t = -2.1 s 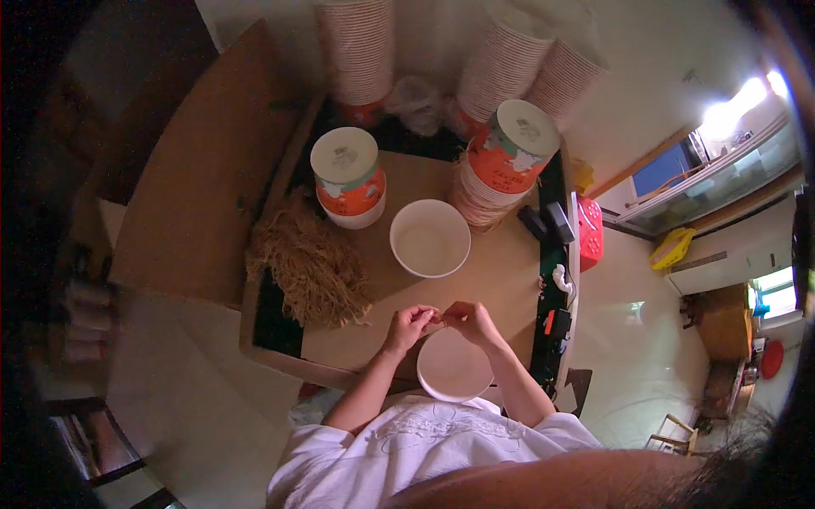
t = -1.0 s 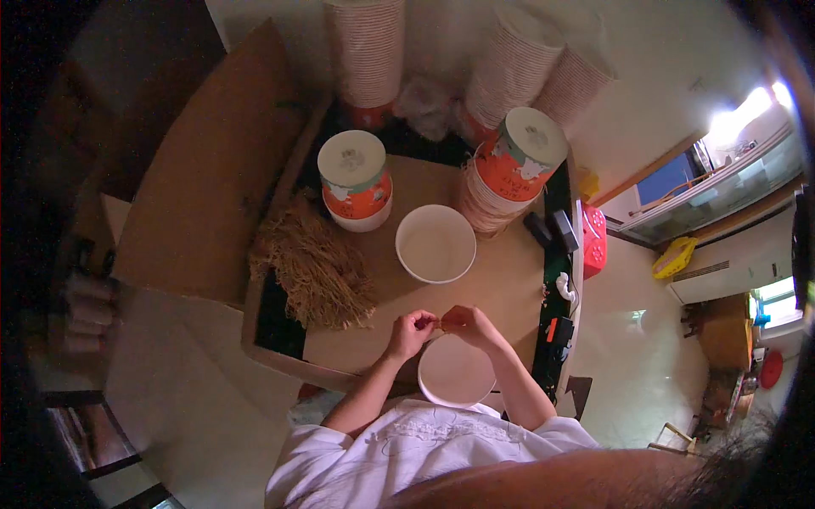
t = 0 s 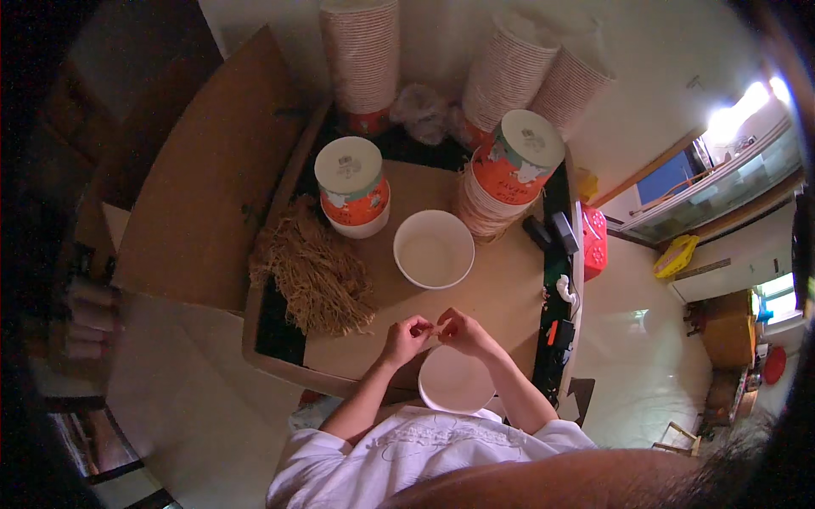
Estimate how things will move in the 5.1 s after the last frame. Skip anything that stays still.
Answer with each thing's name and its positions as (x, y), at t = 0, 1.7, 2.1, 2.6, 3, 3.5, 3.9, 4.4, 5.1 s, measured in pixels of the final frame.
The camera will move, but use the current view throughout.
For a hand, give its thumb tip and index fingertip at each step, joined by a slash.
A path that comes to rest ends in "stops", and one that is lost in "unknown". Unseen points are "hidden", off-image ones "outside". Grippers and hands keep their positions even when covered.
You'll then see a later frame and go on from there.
piece of brown twine: (436, 332) (445, 333) (445, 329) (446, 331) (442, 329) (443, 327) (447, 325) (452, 323) (455, 335)
left hand: (429, 329)/(428, 327) (440, 327)/(442, 326) (443, 327)/(445, 327) (446, 327)/(448, 327) (437, 324)/(440, 324) (441, 322)/(443, 323) (440, 312)/(437, 313) (444, 316)/(442, 317) (450, 334)/(450, 331)
right hand: (438, 338)/(442, 326) (449, 334)/(455, 332) (451, 332)/(451, 330) (443, 333)/(457, 328) (445, 332)/(450, 330) (447, 328)/(447, 328) (454, 323)/(449, 326) (455, 317)/(453, 322) (459, 331)/(455, 338)

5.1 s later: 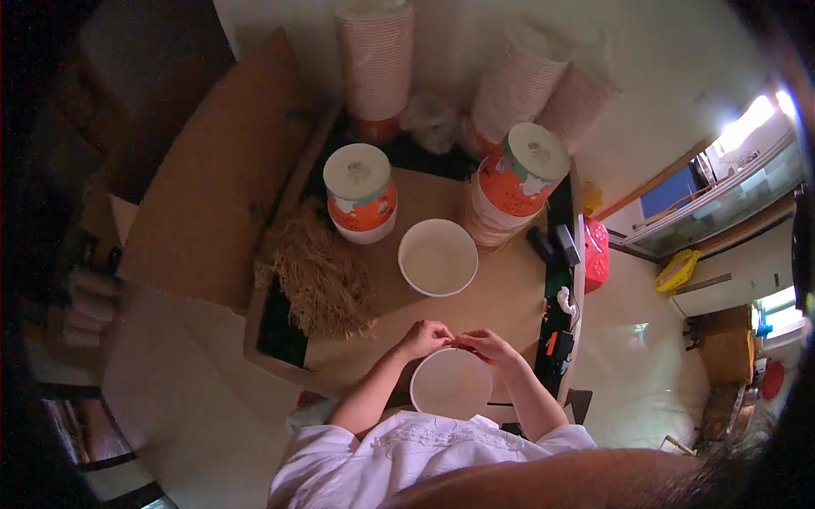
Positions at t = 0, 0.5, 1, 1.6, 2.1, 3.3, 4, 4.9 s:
orange paper bucket with white inside: (451, 383) (451, 382) (453, 361) (448, 358) (454, 355) (455, 346) (459, 361) (467, 367)
piece of brown twine: (455, 342) (453, 341) hidden hidden (477, 355) (481, 349) (477, 352) (470, 355)
left hand: (450, 340)/(450, 338) (448, 333)/(446, 332) (426, 360)/(419, 347) (418, 334)/(431, 319) (409, 345)/(403, 340) (445, 355)/(445, 349) (450, 355)/(451, 347) (458, 354)/(462, 350)
right hand: (459, 338)/(454, 345) (457, 341)/(454, 346) (496, 342)/(488, 345) (632, 324)/(630, 318) (484, 358)/(484, 359) (483, 356)/(485, 354) (483, 360)/(484, 357) (484, 360)/(490, 350)

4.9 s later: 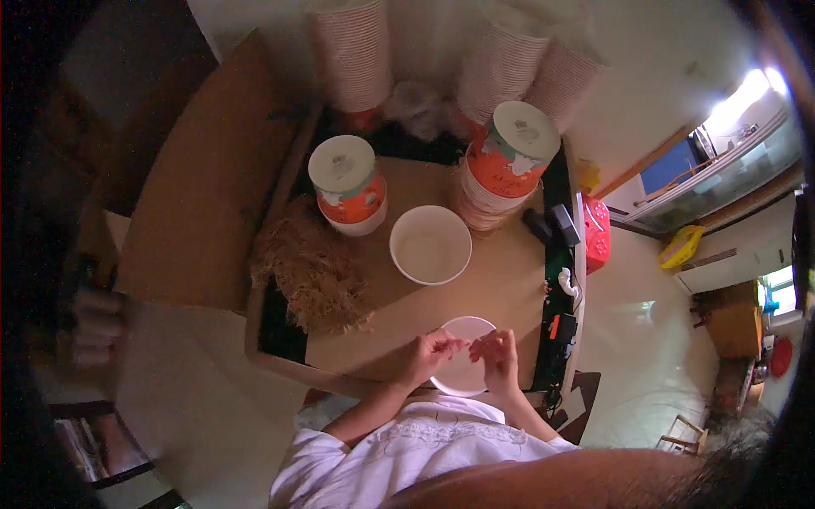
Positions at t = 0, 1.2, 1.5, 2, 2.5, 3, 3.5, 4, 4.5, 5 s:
piece of brown twine: (467, 344) (448, 339) (442, 340) (440, 346) (432, 333) stops
left hand: (455, 344)/(459, 339) (443, 338)/(439, 340) (440, 340)/(435, 343) (435, 347)/(432, 345) (429, 334)/(431, 322) (420, 338)/(425, 328) (421, 338)/(426, 329) stops
right hand: (482, 348)/(487, 338) (449, 345)/(451, 344) (447, 347)/(448, 348) (444, 347)/(446, 349) (445, 335)/(440, 336) (438, 338)/(434, 340) stops

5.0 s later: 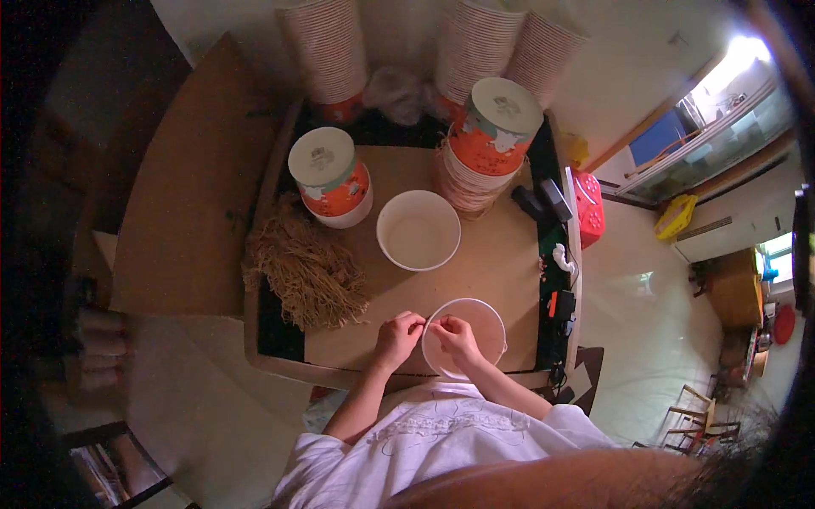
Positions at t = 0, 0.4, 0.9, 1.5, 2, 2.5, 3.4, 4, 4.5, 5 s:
orange paper bucket with white inside: (465, 338) (466, 337) (466, 337) (463, 341) (463, 339) (447, 356) (453, 350) stops
piece of brown twine: (430, 323) (416, 322) (440, 345) (440, 348) (433, 344) (441, 317) (449, 304) (446, 303) (434, 309) (438, 308)
left hand: (420, 326)/(420, 321) (403, 320)/(403, 320) (423, 315)/(421, 314) (428, 308)/(424, 308) (428, 302)/(426, 301) (435, 297)/(432, 295) (448, 303)/(444, 301) (444, 302)/(438, 304) (427, 307)/(424, 305) (430, 311)/(431, 308)
right hand: (434, 326)/(433, 327) (436, 356)/(429, 346) (466, 288)/(447, 281) (493, 290)/(493, 264) (518, 291)/(526, 273) (452, 317)/(453, 312) (451, 291)/(452, 296) (448, 296)/(450, 300) (441, 303)/(443, 301) (441, 298)/(443, 296)

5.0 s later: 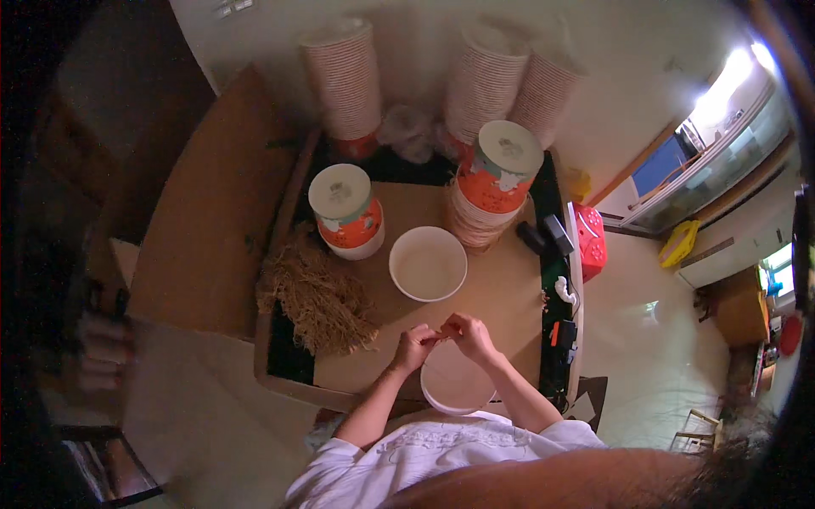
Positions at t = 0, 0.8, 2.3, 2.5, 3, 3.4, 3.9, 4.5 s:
piece of brown twine: (444, 337) (449, 383) (442, 344) (443, 345) (442, 344) (442, 347) (443, 345) (453, 378)
right hand: (448, 328)/(449, 326) (449, 334)/(449, 335) (450, 349)/(446, 343) (453, 349)/(448, 343) (450, 343)/(451, 340) (450, 343)/(451, 340) (450, 342)/(451, 338) (444, 347)/(444, 346)

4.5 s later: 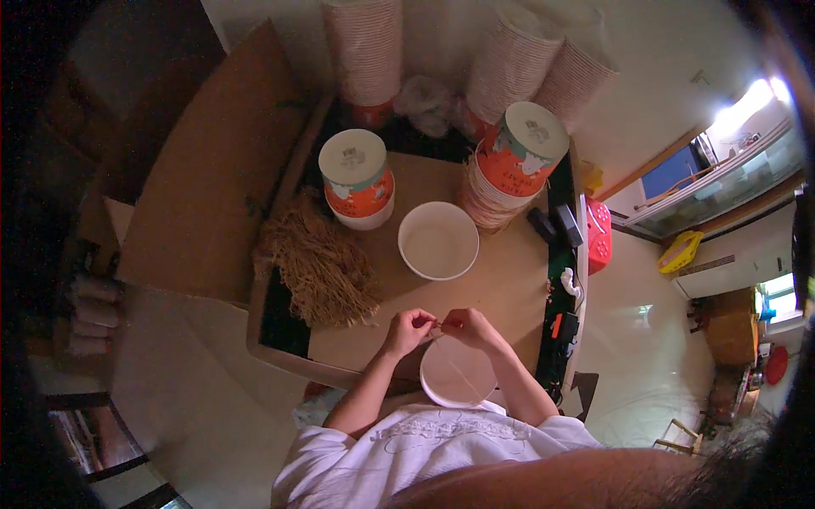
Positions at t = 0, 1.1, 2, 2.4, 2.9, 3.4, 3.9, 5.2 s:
piece of brown twine: (452, 361) (449, 358) (447, 358) (445, 350) (445, 345) (442, 337) (448, 332) (449, 331)
right hand: (446, 329)/(446, 327) (449, 324)/(449, 323) (452, 321)/(451, 319) (451, 321)/(451, 319) (452, 322)/(453, 320) (454, 321)/(455, 319) (456, 318)/(455, 317) (465, 328)/(463, 331)

